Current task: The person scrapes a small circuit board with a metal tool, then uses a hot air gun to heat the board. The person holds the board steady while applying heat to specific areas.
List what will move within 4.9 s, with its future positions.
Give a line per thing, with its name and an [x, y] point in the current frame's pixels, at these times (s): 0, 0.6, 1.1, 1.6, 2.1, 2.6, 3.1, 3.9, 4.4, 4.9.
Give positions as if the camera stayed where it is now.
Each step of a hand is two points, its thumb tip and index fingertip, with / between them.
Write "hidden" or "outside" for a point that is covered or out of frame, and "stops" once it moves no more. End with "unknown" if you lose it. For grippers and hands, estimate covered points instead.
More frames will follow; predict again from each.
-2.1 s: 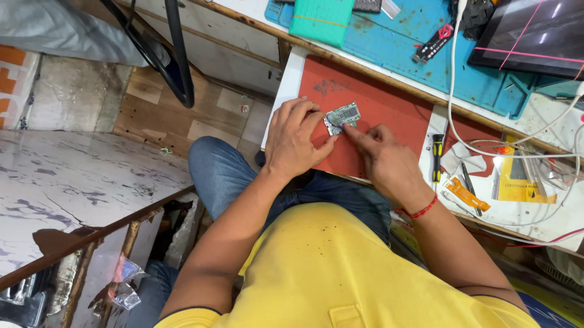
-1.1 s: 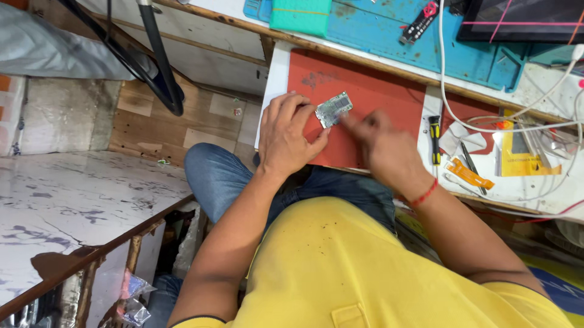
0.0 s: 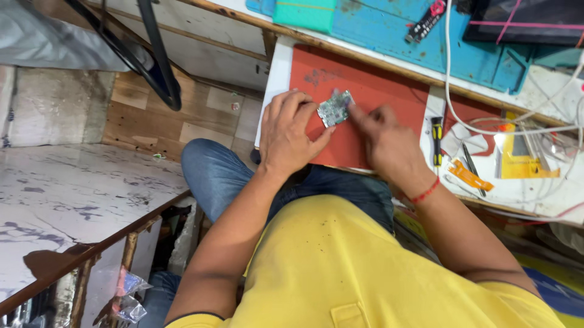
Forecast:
purple and teal toothbrush: [347, 104] [346, 114] [345, 115] [345, 111] [342, 112] [341, 116] [340, 118] [351, 95] [349, 96] [341, 123]
left hand: [330, 129]/[317, 107] [329, 130]/[316, 106] [328, 129]/[317, 106] [327, 129]/[315, 105] [326, 129]/[314, 105] [328, 128]/[316, 105] [327, 129]/[315, 104] [329, 129]/[316, 106] [325, 128]/[314, 105] [324, 126]/[310, 89]
right hand: [373, 136]/[354, 107] [366, 136]/[347, 113] [368, 140]/[345, 115] [368, 137]/[348, 111] [367, 137]/[345, 112] [365, 138]/[346, 114] [365, 139]/[342, 115] [374, 128]/[357, 101] [376, 128]/[357, 103] [365, 144]/[344, 118]

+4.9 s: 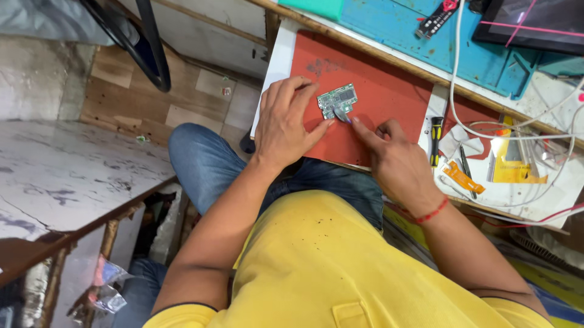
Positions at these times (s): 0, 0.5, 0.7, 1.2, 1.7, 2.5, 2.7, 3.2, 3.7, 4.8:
small green circuit board: [337, 100] [340, 97] [350, 106] [347, 108] [341, 111] [328, 94] [328, 94] [330, 96] [330, 89] [337, 99]
purple and teal toothbrush: [348, 119] [329, 100] [338, 109] [345, 118] [342, 126] [349, 84] [347, 88] [340, 99] [336, 94] [333, 116]
left hand: [331, 122]/[318, 82] [331, 123]/[319, 85] [333, 125]/[322, 83] [333, 129]/[322, 98] [330, 133]/[317, 103] [326, 112]/[313, 89] [325, 113]/[311, 89] [326, 113]/[312, 88] [325, 110]/[312, 89] [325, 122]/[311, 97]
right hand: [373, 143]/[351, 114] [363, 135]/[341, 107] [363, 136]/[343, 108] [372, 150]/[350, 120] [366, 150]/[349, 126] [369, 119]/[354, 90] [367, 122]/[351, 94] [364, 126]/[343, 96] [366, 126]/[344, 95] [365, 139]/[340, 109]

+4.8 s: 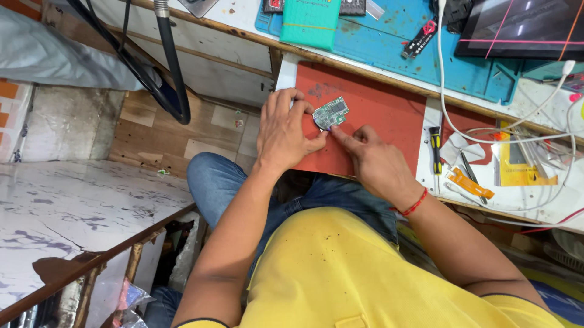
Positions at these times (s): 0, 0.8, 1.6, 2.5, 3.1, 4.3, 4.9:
purple and teal toothbrush: [328, 128] [330, 117] [337, 97] [327, 124] [332, 101] [328, 125] [334, 106]
right hand: [359, 148]/[334, 122] [359, 142]/[335, 119] [364, 129]/[344, 101] [357, 145]/[331, 120] [362, 132]/[341, 105] [348, 145]/[332, 121] [352, 132]/[338, 110]

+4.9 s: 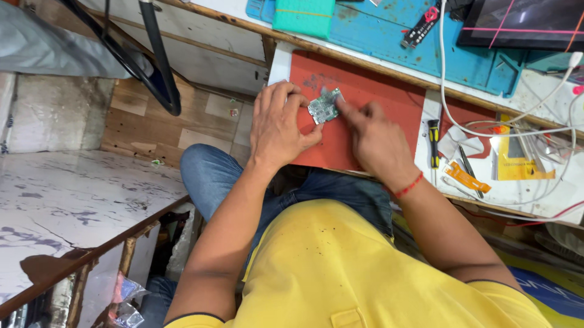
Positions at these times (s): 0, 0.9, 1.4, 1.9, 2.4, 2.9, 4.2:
purple and teal toothbrush: [335, 100] [325, 119] stops
right hand: [353, 127]/[338, 105] [349, 138]/[330, 114] [347, 135]/[330, 109] [350, 134]/[330, 111] [350, 137]/[331, 112] [355, 142]/[334, 117] [354, 142]/[335, 116]

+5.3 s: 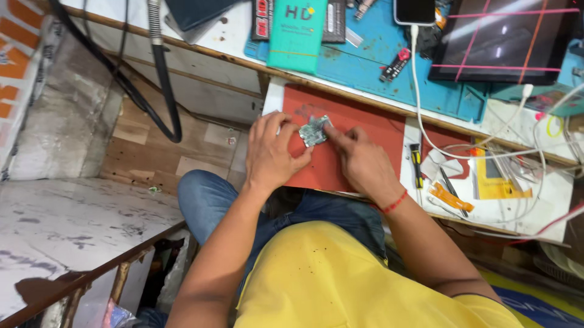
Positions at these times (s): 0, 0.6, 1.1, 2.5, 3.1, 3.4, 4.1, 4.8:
purple and teal toothbrush: [322, 126] [323, 133] [352, 128] [375, 135] stops
black hot air gun with hose: [153, 16] [153, 16] [153, 16] [269, 193] [258, 160] [260, 159] [254, 158] [254, 164]
left hand: [308, 149]/[296, 130] [313, 148]/[300, 124] [290, 128]/[268, 102] [297, 184]/[297, 171] [282, 145]/[279, 134] [285, 147]/[280, 135] [283, 146]/[276, 134] [280, 151]/[275, 139]
right hand: [341, 154]/[326, 133] [339, 151]/[326, 131] [361, 145]/[358, 118] [296, 199]/[309, 164] [343, 141]/[330, 116] [338, 140]/[328, 119] [336, 144]/[330, 123] [329, 142]/[324, 122]

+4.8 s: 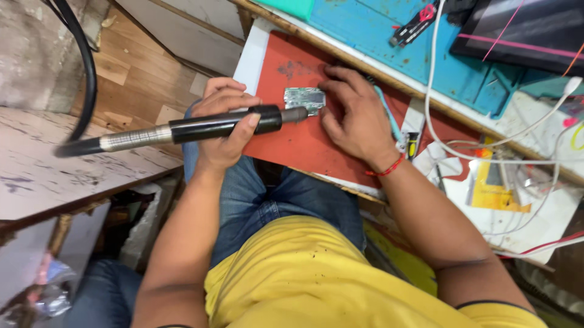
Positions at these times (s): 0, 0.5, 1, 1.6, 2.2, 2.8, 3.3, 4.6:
left hand: [262, 113]/[258, 97] [258, 107]/[253, 92] [254, 123]/[248, 104] [259, 118]/[250, 103] [252, 111]/[246, 98] [249, 115]/[243, 101] [254, 117]/[249, 100] [251, 124]/[246, 108]
right hand: [326, 109]/[323, 83] [318, 111]/[317, 85] [318, 113]/[312, 89] [315, 111]/[312, 88] [320, 107]/[318, 82] stops

